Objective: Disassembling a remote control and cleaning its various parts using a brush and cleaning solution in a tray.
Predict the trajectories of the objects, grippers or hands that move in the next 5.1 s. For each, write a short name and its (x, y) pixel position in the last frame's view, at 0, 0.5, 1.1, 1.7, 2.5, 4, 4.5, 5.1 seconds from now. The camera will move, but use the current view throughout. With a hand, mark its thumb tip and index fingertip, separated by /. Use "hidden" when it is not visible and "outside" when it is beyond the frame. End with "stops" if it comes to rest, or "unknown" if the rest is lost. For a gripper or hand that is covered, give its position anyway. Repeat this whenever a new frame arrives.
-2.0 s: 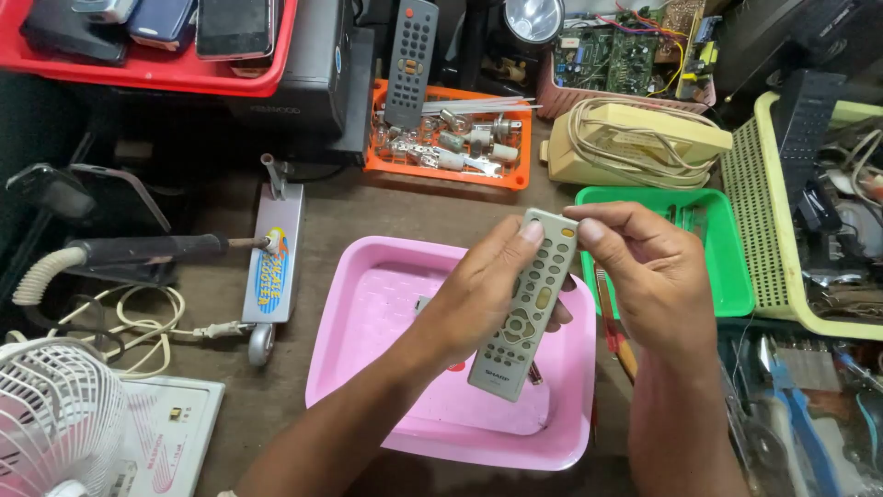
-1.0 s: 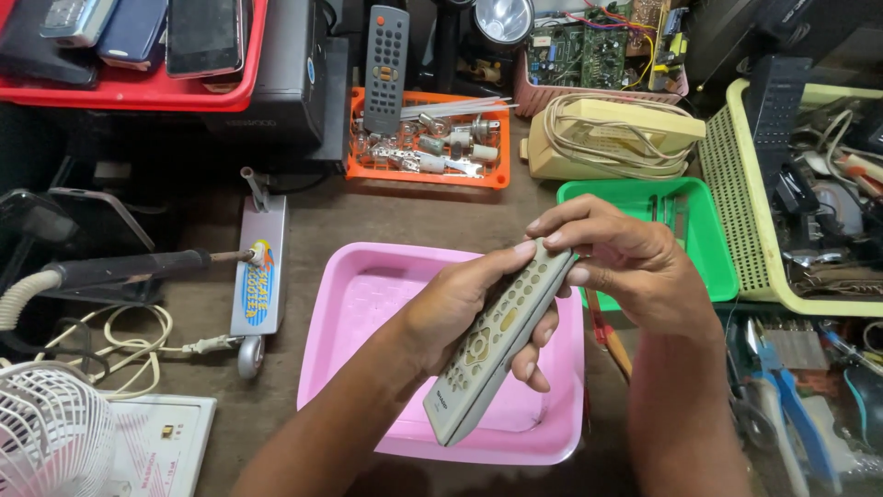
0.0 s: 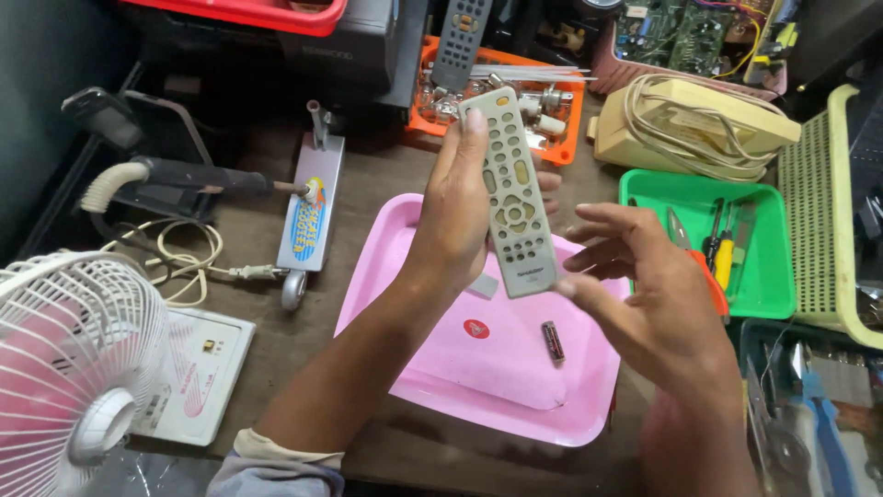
light grey Sharp remote control: (509, 193) (545, 163) (565, 172) (605, 214) (622, 242) (640, 256) (641, 258) (631, 229)
left hand: (472, 115)/(510, 112) (479, 115)/(522, 100) (534, 139)/(528, 113) (636, 253)/(598, 169) (623, 254)/(604, 189) (612, 270)/(643, 225) (619, 260)/(637, 231) (645, 274)/(630, 175)
right hand: (560, 284)/(582, 213) (603, 250)/(622, 195) (650, 243)/(631, 209) (614, 273)/(670, 219) (615, 262)/(651, 239) (629, 283)/(661, 235) (633, 278)/(658, 239) (634, 238)/(672, 217)

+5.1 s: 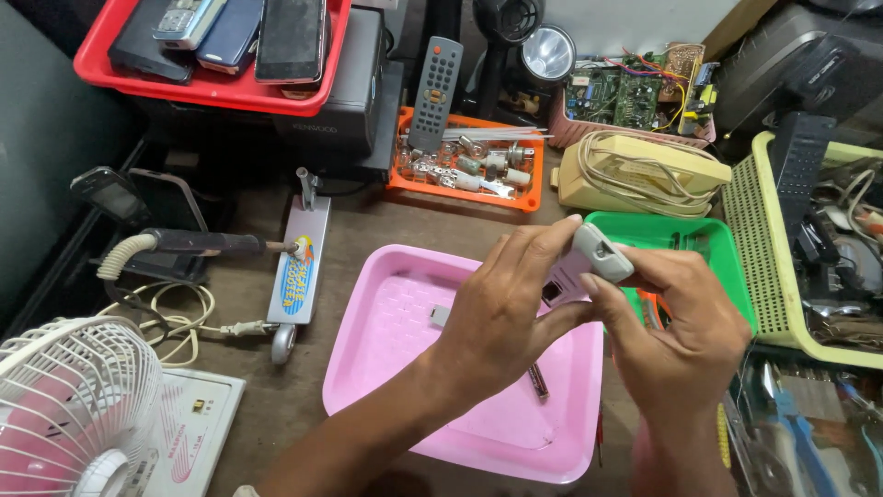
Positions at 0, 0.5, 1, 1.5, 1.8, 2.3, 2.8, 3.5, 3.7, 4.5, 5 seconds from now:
light grey Sharp remote control: (585, 266) (540, 252) (552, 243) (569, 240) (568, 237) (556, 277) (568, 283) (558, 264) (558, 264) (576, 292) (589, 287)
left hand: (602, 305)/(576, 221) (536, 230)/(520, 183) (483, 190)/(479, 161) (506, 212)/(490, 168) (500, 213)/(499, 166) (506, 245)/(536, 181) (542, 274)/(551, 192) (552, 274)/(565, 228) (551, 275)/(564, 228) (547, 289)/(575, 226) (563, 299)/(578, 239)
right hand: (590, 274)/(617, 254) (586, 301)/(604, 238) (587, 286)/(599, 242) (609, 279)/(618, 245) (595, 290)/(621, 235) (614, 290)/(596, 238) (589, 286)/(581, 261) (580, 290)/(588, 258) (577, 298)/(590, 259) (605, 295)/(597, 270) (624, 265)/(595, 245)

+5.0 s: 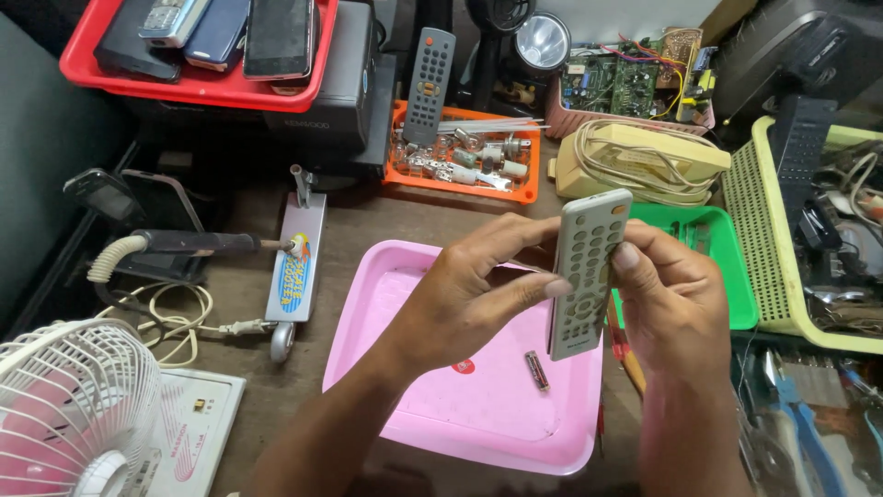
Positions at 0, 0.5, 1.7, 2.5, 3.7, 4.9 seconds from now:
light grey Sharp remote control: (586, 273) (569, 275) (565, 251) (569, 255) (509, 212) (511, 224)
left hand: (560, 286)/(574, 225) (548, 268)/(561, 232) (541, 254)/(555, 225) (543, 260)/(559, 231) (527, 230)/(491, 192) (542, 233)/(509, 205)
right hand: (622, 250)/(592, 231) (605, 258)/(581, 235) (606, 254)/(578, 229) (602, 260)/(579, 229) (551, 288)/(577, 240) (564, 271)/(580, 241)

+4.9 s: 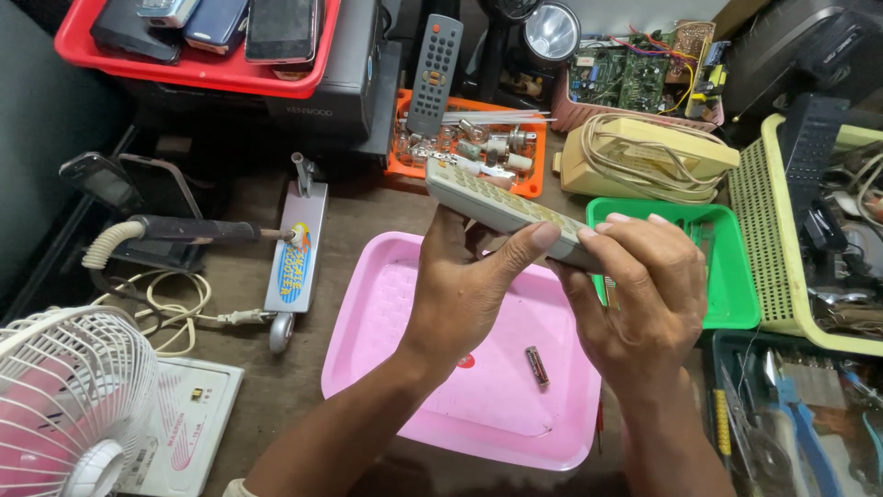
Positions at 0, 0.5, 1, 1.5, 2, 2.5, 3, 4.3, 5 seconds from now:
light grey Sharp remote control: (516, 215) (504, 205) (502, 204) (512, 189) (501, 212) (507, 227) (515, 217) (561, 245) (567, 281)
left hand: (549, 225)/(514, 196) (522, 209)/(490, 171) (520, 207)/(489, 164) (504, 210)/(511, 171) (501, 209)/(494, 165) (512, 224)/(496, 182) (519, 233)/(514, 172) (509, 258)/(534, 208) (557, 293)/(565, 271)
right hand: (569, 265)/(586, 234) (587, 262)/(613, 235) (580, 269)/(602, 235) (622, 246)/(598, 215) (580, 270)/(599, 222) (580, 269)/(596, 235) (585, 264)/(602, 219) (614, 268)/(631, 229) (566, 290)/(573, 264)

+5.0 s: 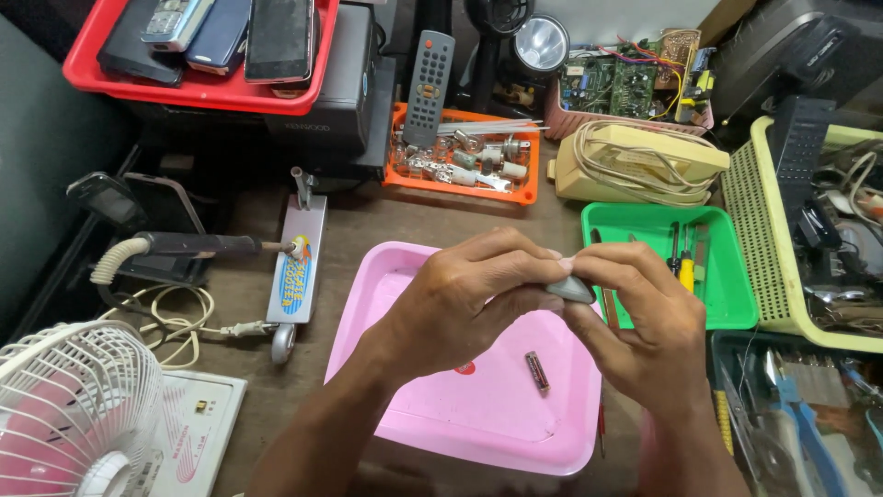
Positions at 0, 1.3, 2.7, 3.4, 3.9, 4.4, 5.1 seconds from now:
light grey Sharp remote control: (563, 284) (575, 254) (529, 275) (514, 231) (525, 241) (511, 244) (523, 302)
left hand: (554, 297)/(561, 274) (519, 298)/(533, 232) (488, 224)/(497, 241) (503, 241)/(498, 160) (462, 194)/(460, 155) (490, 206)/(510, 178) (526, 232)/(571, 263)
right hand: (563, 294)/(570, 268) (654, 263)/(656, 209) (559, 289)/(524, 275) (521, 305)/(526, 231) (525, 296)/(537, 240) (534, 285)/(538, 235) (585, 242)/(575, 234)

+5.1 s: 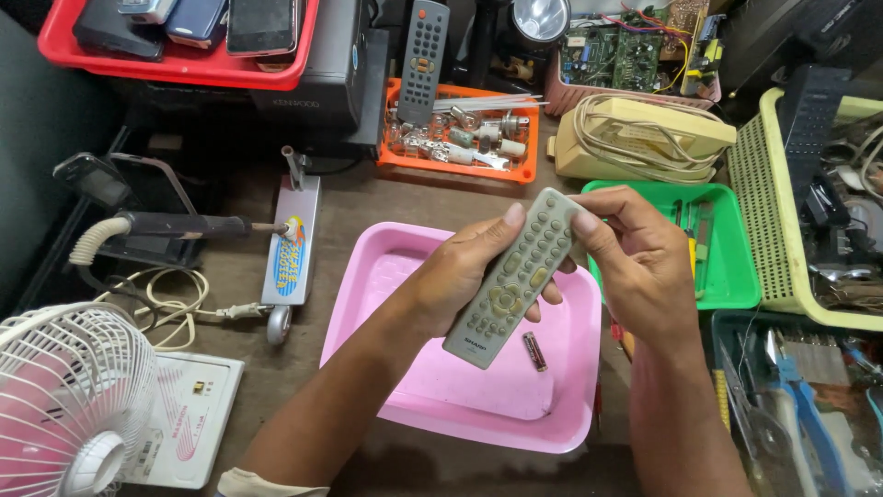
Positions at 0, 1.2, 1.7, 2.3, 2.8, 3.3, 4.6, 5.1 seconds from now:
light grey Sharp remote control: (516, 279) (504, 278) (477, 232) (395, 293) (392, 307) (403, 296) (441, 289) (434, 284)
small grey battery cover: (454, 298) (454, 298) (454, 298) (454, 298) (454, 298) (442, 295) (475, 304) (464, 297)
left hand: (518, 206)/(565, 238) (521, 208)/(555, 242) (467, 159)/(507, 195) (360, 256)/(415, 263) (358, 278)/(404, 271) (381, 260)/(421, 270) (433, 273)/(430, 248) (434, 271)/(414, 241)
right hand: (580, 216)/(570, 208) (614, 192)/(607, 220) (603, 202)/(612, 183) (528, 296)/(517, 258) (470, 320)/(466, 302) (449, 319)/(454, 294) (490, 311)/(484, 303) (486, 315)/(473, 298)

